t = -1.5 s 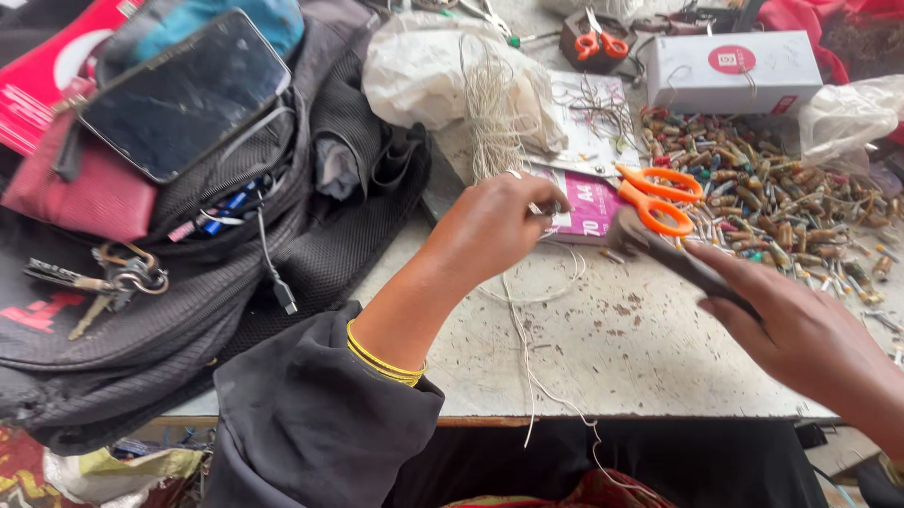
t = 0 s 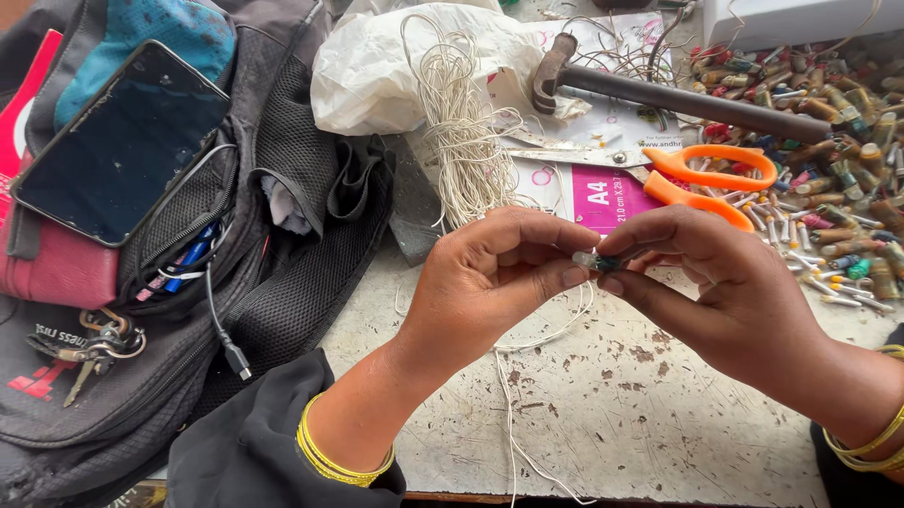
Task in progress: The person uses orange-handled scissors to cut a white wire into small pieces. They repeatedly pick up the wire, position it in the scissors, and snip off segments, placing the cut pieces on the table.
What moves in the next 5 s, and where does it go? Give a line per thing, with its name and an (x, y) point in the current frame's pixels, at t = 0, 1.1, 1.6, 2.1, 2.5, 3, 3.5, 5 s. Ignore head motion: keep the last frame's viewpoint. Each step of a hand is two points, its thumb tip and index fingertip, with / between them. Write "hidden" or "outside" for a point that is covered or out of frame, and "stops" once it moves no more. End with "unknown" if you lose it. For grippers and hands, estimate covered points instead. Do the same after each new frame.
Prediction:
large orange-handled scissors: (626, 159) (635, 169) (692, 207) (693, 166) (631, 194) (614, 207) (603, 211) (604, 208)
small green capacitor: (595, 262) (539, 240) (510, 227) (480, 196) (478, 186) (515, 200) (505, 206) (508, 197)
left hand: (575, 275)/(585, 238) (525, 224)/(552, 197) (491, 217)/(515, 189) (462, 201)/(478, 168) (447, 200)/(456, 159) (486, 217)/(492, 176) (479, 202)/(492, 184) (480, 206)/(494, 176)
right hand: (614, 289)/(610, 245) (691, 227)/(701, 163) (729, 272)/(763, 245) (701, 266)/(688, 211) (636, 295)/(697, 196) (621, 315)/(684, 207) (618, 321)/(673, 205) (617, 319)/(675, 209)

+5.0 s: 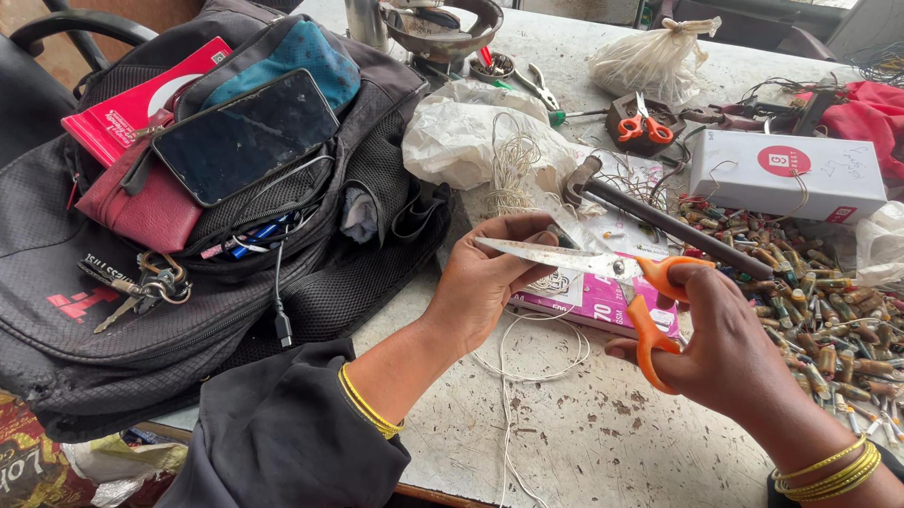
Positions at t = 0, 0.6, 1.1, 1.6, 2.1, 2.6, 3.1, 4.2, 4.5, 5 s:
large orange-handled scissors: (620, 267) (618, 276) (624, 278) (616, 279) (618, 282) (617, 276) (632, 277) (629, 280) stops
small green capacitor: (562, 238) (563, 239) (568, 244) (554, 244) (555, 236) (558, 240) (574, 250) (570, 247) (568, 246) (578, 260)
left hand: (542, 239)/(552, 224) (536, 243)/(548, 228) (548, 245)/(555, 230) (541, 248)/(551, 231) (539, 245)/(548, 232) (541, 244)/(547, 228) (550, 245)/(555, 240) (555, 249)/(565, 237) (544, 243)/(555, 237) (553, 256)/(567, 249)
right hand: (615, 351)/(669, 277) (607, 360)/(647, 305) (608, 364)/(656, 292) (596, 362)/(643, 309) (616, 340)/(648, 323) (615, 343)/(639, 303) (622, 348)/(669, 279) (616, 351)/(665, 281) (620, 349)/(669, 280) (613, 354)/(667, 287)

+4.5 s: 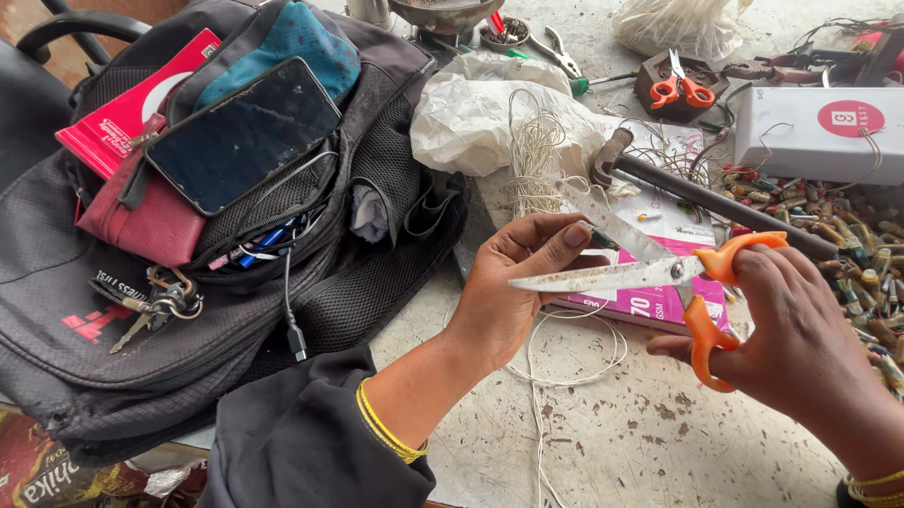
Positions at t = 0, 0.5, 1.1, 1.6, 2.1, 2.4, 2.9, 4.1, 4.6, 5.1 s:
large orange-handled scissors: (677, 270) (671, 271) (660, 277) (650, 279) (657, 273) (661, 276) (663, 278) (666, 278) (655, 280) (655, 278)
small green capacitor: (599, 237) (611, 252) (604, 251) (593, 252) (602, 251) (589, 242) (604, 250) (623, 262) (618, 264) (608, 260)
left hand: (571, 236)/(583, 227) (581, 249)/(598, 239) (578, 249)/(586, 234) (571, 246)/(580, 235) (582, 261)/(590, 237) (570, 237)/(573, 224) (577, 241)/(586, 233) (600, 288)/(614, 252) (600, 285)/(612, 259) (598, 281)/(602, 255)
right hand: (664, 346)/(721, 266) (657, 350)/(719, 273) (659, 364)/(718, 284) (647, 354)/(701, 294) (671, 342)/(703, 294) (668, 356)/(712, 282) (661, 358)/(715, 284) (654, 364)/(708, 272) (642, 368)/(700, 291) (655, 349)/(705, 298)

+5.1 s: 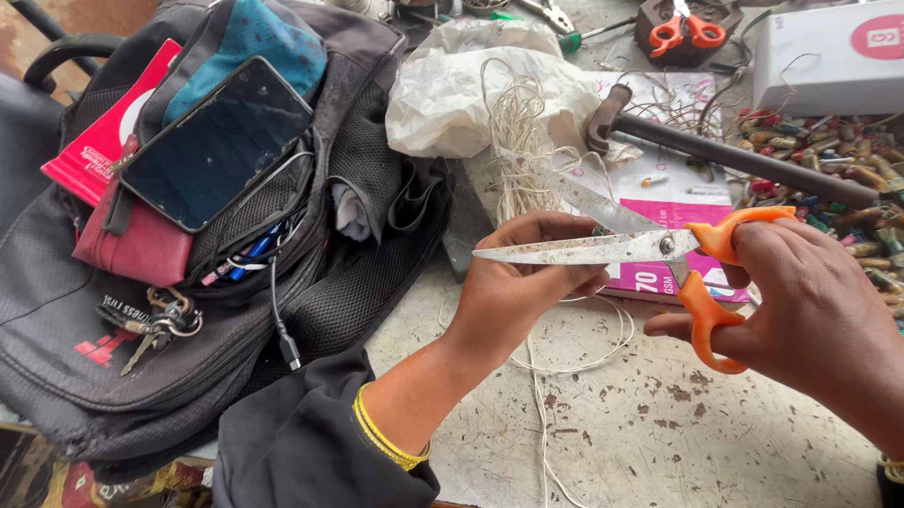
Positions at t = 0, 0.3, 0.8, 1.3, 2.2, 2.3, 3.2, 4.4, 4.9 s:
large orange-handled scissors: (667, 244) (691, 235) (692, 232) (699, 227) (695, 235) (695, 234) (699, 219) stops
small green capacitor: (600, 233) (607, 222) (613, 229) (617, 225) (617, 234) (617, 233) (620, 219) stops
left hand: (590, 258)/(594, 228) (586, 251)/(603, 217) (594, 250)/(613, 218) (595, 244)/(617, 214) (590, 245)/(612, 227) (590, 246)/(611, 227) (586, 252)/(612, 210) stops
right hand: (670, 323)/(726, 262) (675, 330)/(752, 235) (683, 312)/(756, 217) (691, 301)/(758, 201) (716, 291)/(767, 218) (698, 303)/(778, 222) (692, 304)/(779, 216) (726, 279)/(782, 216) (693, 296)/(763, 220)

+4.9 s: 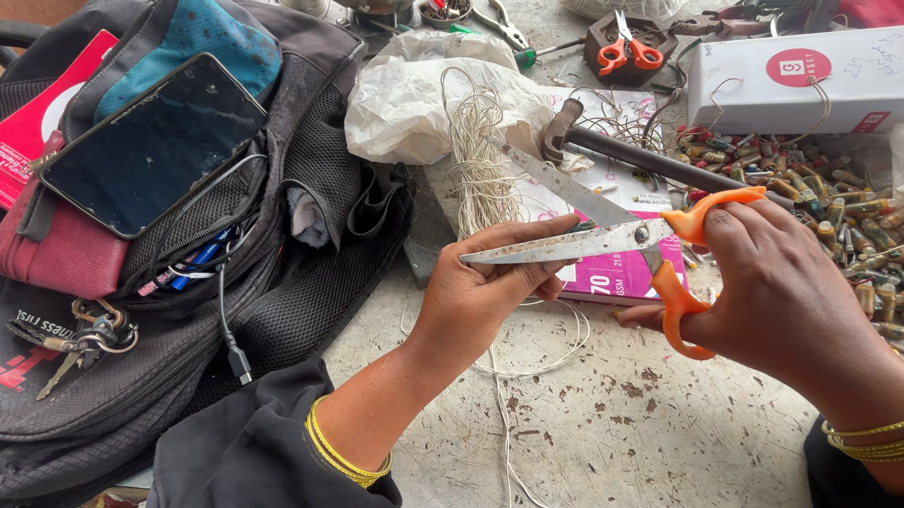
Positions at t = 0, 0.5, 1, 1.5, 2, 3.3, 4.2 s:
small green capacitor: (581, 229) (575, 227) (571, 230) (567, 232) (563, 235) stops
left hand: (553, 264)/(571, 223) (548, 256)/(564, 220) (548, 255)/(566, 221) (551, 257)/(563, 226) (545, 254)/(556, 226) (534, 246)/(547, 213) (524, 236)/(551, 225)
right hand: (642, 305)/(700, 236) (662, 295)/(698, 246) (658, 278)/(706, 261) (653, 293)/(687, 250) (651, 288)/(696, 284) (631, 319)/(689, 241) (651, 309)/(691, 235)

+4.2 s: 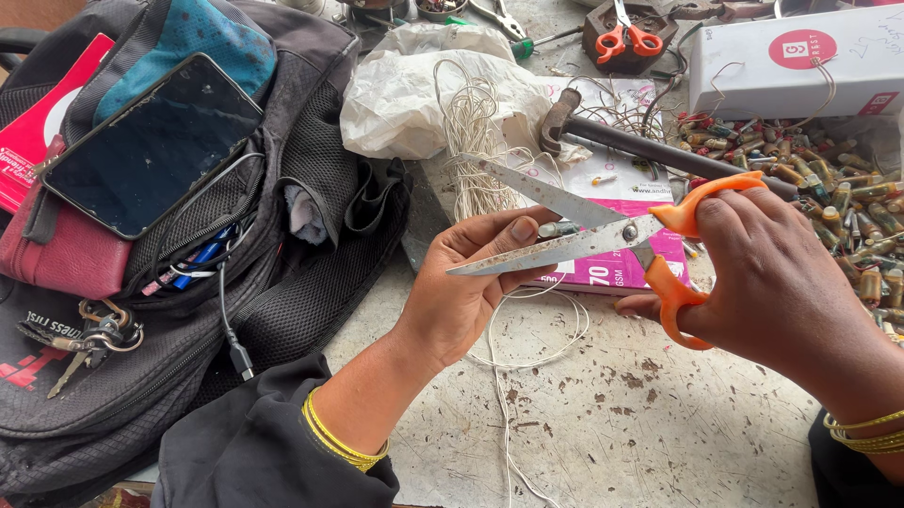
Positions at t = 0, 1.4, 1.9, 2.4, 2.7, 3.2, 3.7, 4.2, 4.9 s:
large orange-handled scissors: (630, 231) (615, 243) (608, 247) (613, 243) (615, 237) (610, 233) (609, 232) (616, 237) (605, 251)
small green capacitor: (558, 229) (548, 229) (547, 243) (534, 239) (543, 234) (548, 228) (524, 222) (552, 223) (553, 244)
left hand: (518, 228)/(546, 216) (534, 243)/(547, 220) (525, 234)/(541, 224) (511, 231)/(519, 214) (521, 241)/(528, 226) (537, 256)/(545, 228) (528, 248)/(516, 219) (547, 256)/(547, 218) (563, 270)/(551, 244)
right hand: (650, 298)/(691, 222) (618, 327)/(673, 251) (621, 333)/(679, 243) (617, 319)/(679, 244) (624, 304)/(683, 230) (621, 301)/(682, 225) (609, 318)/(668, 234) (609, 323)/(663, 236) (598, 337)/(649, 256)

